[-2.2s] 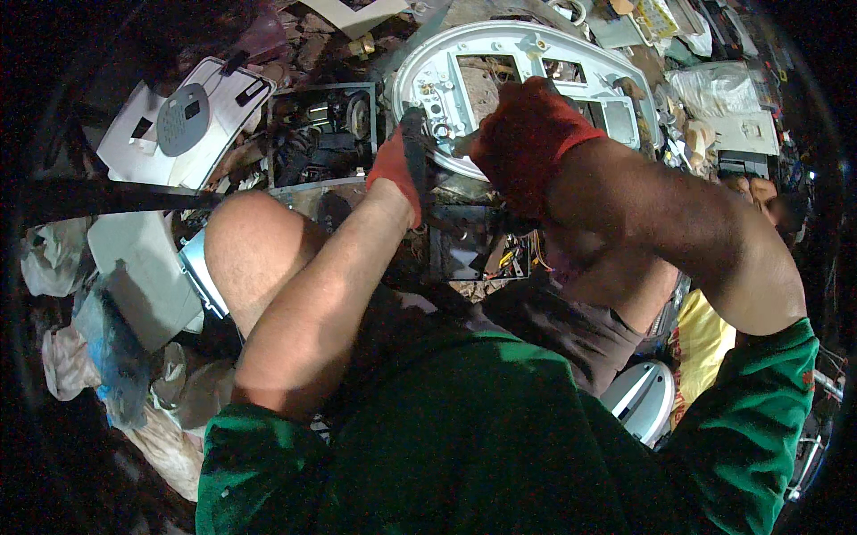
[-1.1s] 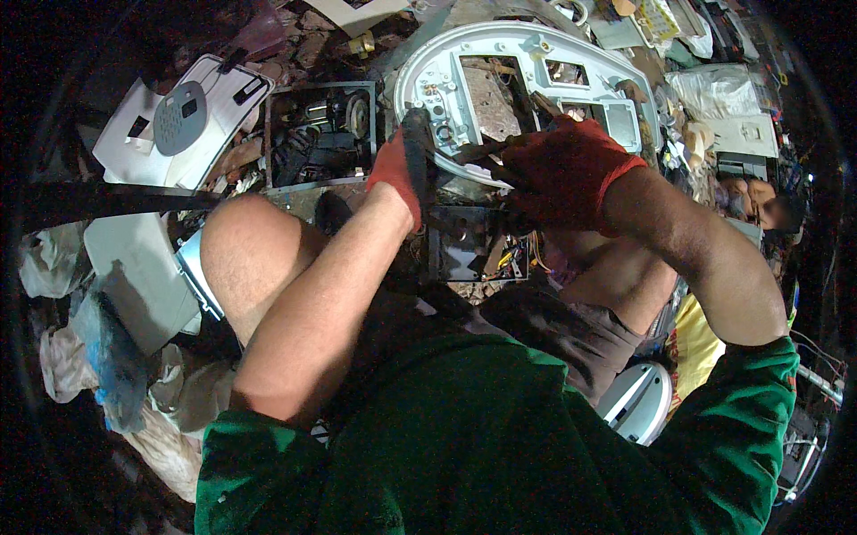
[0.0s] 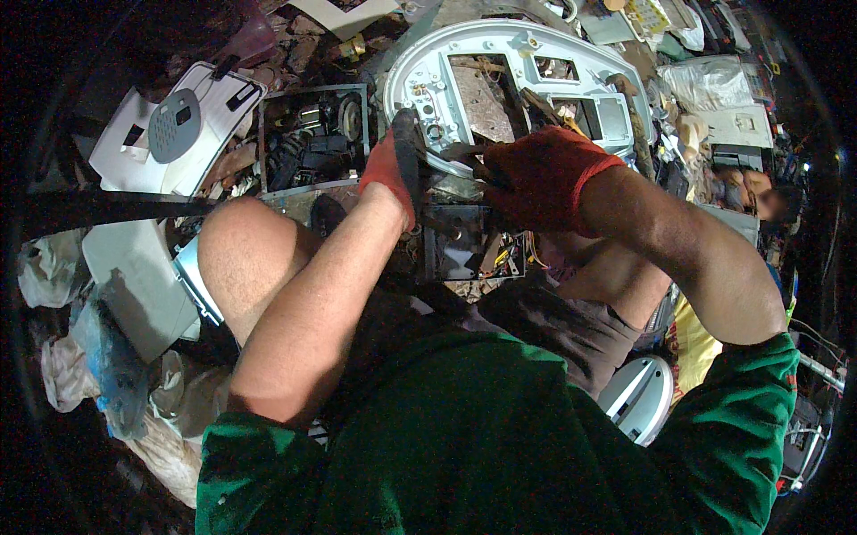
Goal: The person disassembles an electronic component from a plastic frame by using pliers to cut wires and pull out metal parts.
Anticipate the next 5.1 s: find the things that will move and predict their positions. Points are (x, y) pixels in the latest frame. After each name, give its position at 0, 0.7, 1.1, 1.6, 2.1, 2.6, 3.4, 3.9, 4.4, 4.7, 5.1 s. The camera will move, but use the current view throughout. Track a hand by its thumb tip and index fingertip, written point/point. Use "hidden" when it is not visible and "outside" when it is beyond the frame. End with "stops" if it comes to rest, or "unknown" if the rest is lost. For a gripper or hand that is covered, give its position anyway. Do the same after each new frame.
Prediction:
yellow-handled pliers: (482, 158) (468, 144) (460, 134) (529, 184) (503, 193) (498, 175) (502, 173) (500, 172) stops
left hand: (402, 111)/(437, 118) (403, 116)/(433, 125) (412, 108)/(438, 115) (448, 189)/(456, 180) (501, 180)/(508, 191) (488, 165)/(505, 178) (484, 175)/(502, 175) (476, 172)/(484, 179) (478, 163)/(497, 174) (489, 177)/(498, 178) (483, 172)/(498, 176)
right hand: (496, 194)/(502, 170) (507, 188)/(502, 170) (500, 155)/(495, 134) (565, 232)/(547, 208) (525, 255)/(535, 209) (520, 220)/(505, 186) (512, 216)/(505, 181) (491, 216)/(494, 189) (490, 218)/(486, 182) (494, 219)/(493, 185) (491, 221)/(497, 197)

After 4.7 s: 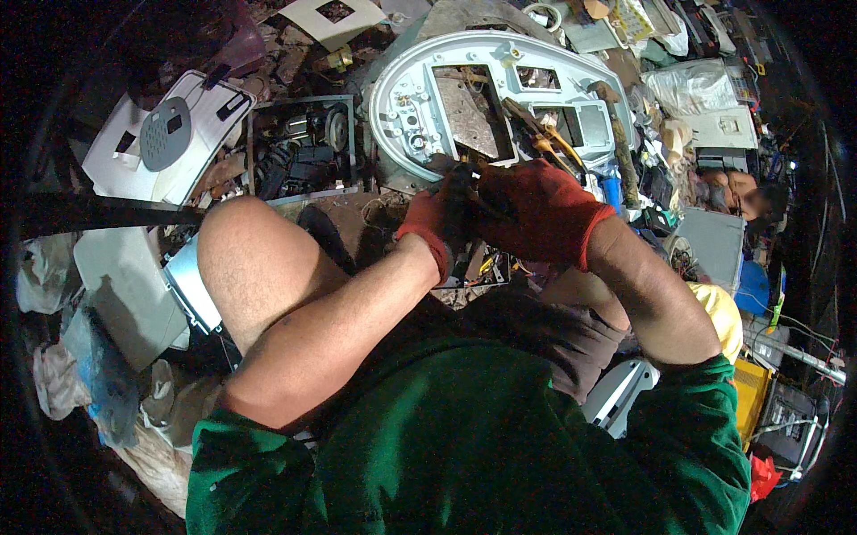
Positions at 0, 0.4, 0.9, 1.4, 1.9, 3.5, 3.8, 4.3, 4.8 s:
yellow-handled pliers: (475, 178) (475, 179) (479, 175) (477, 176) (475, 177) (468, 142) (494, 178) (483, 182) (479, 178)
left hand: (471, 186)/(481, 187) (465, 181)/(481, 185) (472, 182)/(484, 185) (459, 181)/(477, 186) (452, 185)/(473, 184) (441, 115)/(454, 84) (379, 112)/(384, 69) (381, 126)/(388, 80) (384, 127)/(387, 80)
right hand: (475, 225)/(474, 193) (473, 228)/(478, 204) (489, 221)/(486, 203) (478, 230)/(486, 210) (481, 232)/(487, 209) (485, 164)/(476, 136) (515, 228)/(514, 202) (503, 227)/(503, 199) (501, 228)/(503, 200)

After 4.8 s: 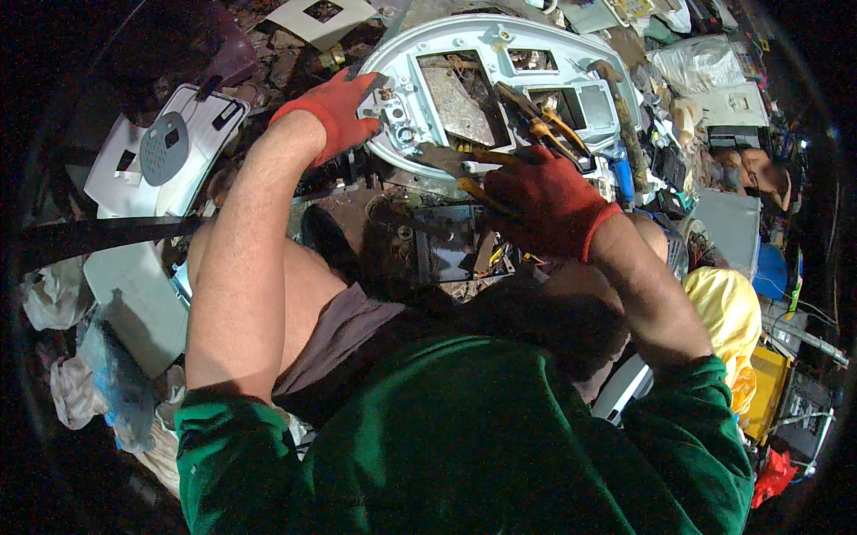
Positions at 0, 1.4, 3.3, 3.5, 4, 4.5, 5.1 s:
yellow-handled pliers: (470, 169) (426, 116) (425, 91) (422, 95) (420, 98) (404, 105) (412, 95)
left hand: (369, 124)/(370, 75) (417, 131)/(415, 102) (409, 123)/(404, 98) (407, 115)/(405, 85) (403, 113)/(403, 86) (399, 110)/(391, 87) (403, 119)/(399, 103)
right hand: (497, 219)/(497, 190) (443, 121)/(419, 106) (410, 93)/(466, 44) (443, 88)/(451, 51) (451, 74)/(438, 47) (401, 68)/(450, 17) (416, 95)/(416, 36)

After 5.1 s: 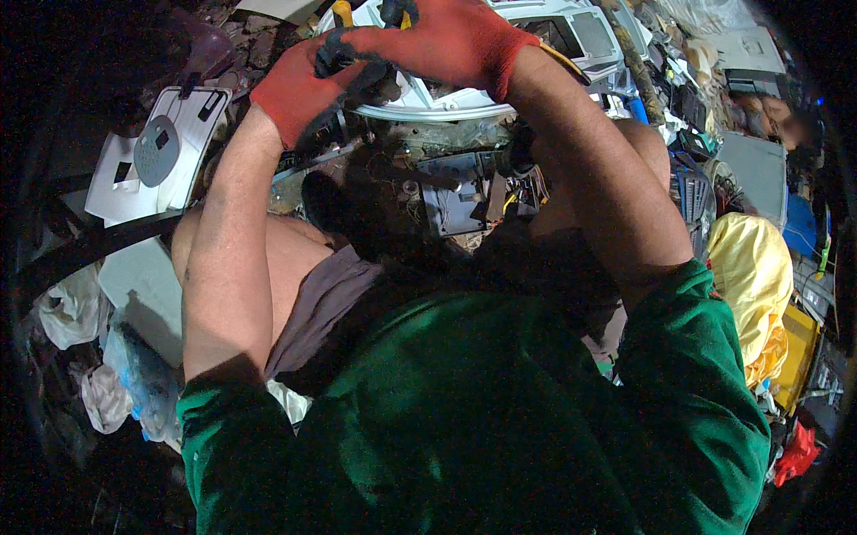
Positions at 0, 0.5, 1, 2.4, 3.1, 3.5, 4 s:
yellow-handled pliers: (368, 40) (365, 57) (368, 55) (363, 53) (340, 36) (339, 32) hidden
left hand: (367, 66)/(364, 53) (356, 68)/(353, 51) (359, 68)/(351, 47) (354, 73)/(351, 53) (340, 71)/(339, 50) (355, 64)/(352, 44) (352, 68)/(339, 47)
right hand: (358, 36)/outside (392, 22)/(359, 1) (393, 25)/outside (383, 37)/outside (321, 41)/outside (335, 33)/outside (317, 32)/outside

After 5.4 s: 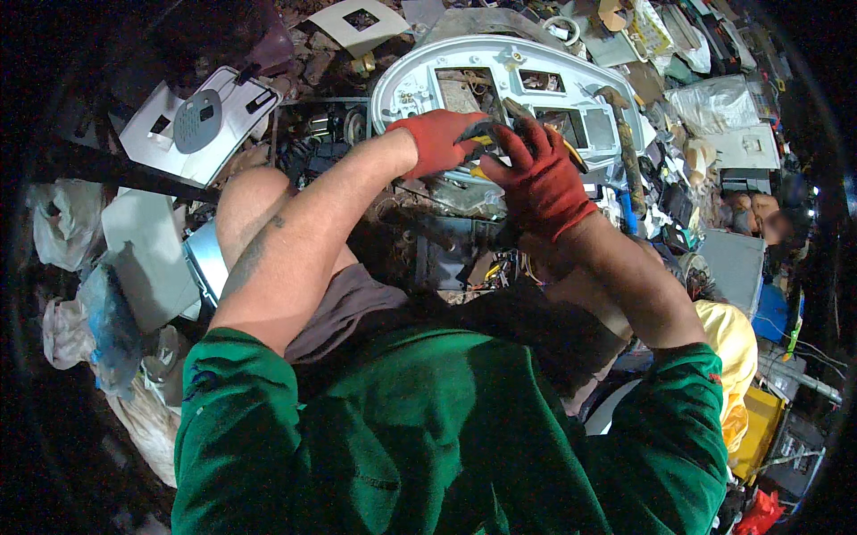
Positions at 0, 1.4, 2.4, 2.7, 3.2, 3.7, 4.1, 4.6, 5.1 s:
yellow-handled pliers: (482, 150) (474, 173) (475, 162) (473, 162) (465, 167) (465, 167) (468, 150) (466, 149) (474, 170)
left hand: (474, 147)/(487, 126) (434, 179)/(423, 161) (432, 177)/(418, 164) (436, 174)/(424, 161) (431, 176)/(422, 164) (433, 166)/(438, 165) (430, 164)/(433, 164) (430, 161)/(429, 158) (434, 162)/(430, 157)
right hand: (502, 176)/(483, 157) (501, 217)/(495, 185) (509, 188)/(495, 177) (499, 182)/(496, 171) (492, 210)/(482, 182) (493, 203)/(482, 181) (498, 173)/(481, 165) (489, 170)/(476, 157) (488, 207)/(484, 181)

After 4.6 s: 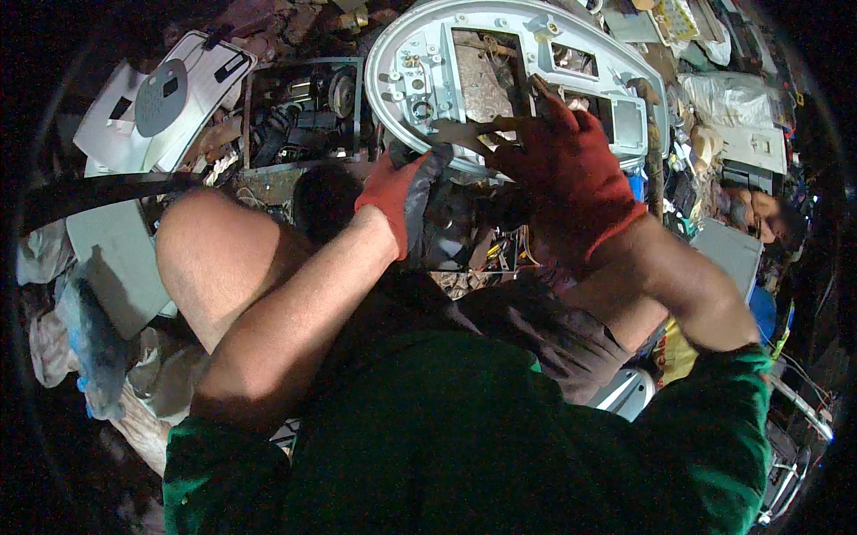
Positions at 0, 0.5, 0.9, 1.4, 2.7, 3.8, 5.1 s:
yellow-handled pliers: (487, 138) (492, 161) (483, 156) (485, 111) (492, 142) (477, 155) (430, 86)
left hand: (439, 146)/(436, 139) (444, 149)/(438, 138) (443, 152)/(439, 144) (441, 152)/(440, 147) (440, 149)/(442, 142) (429, 148)/(454, 148) (428, 142)/(434, 135)
right hand: (513, 167)/(499, 149) (505, 207)/(504, 176) (504, 205)/(493, 173) (513, 134)/(511, 112) (518, 168)/(506, 147) (497, 209)/(489, 176) (463, 71)/(442, 61)

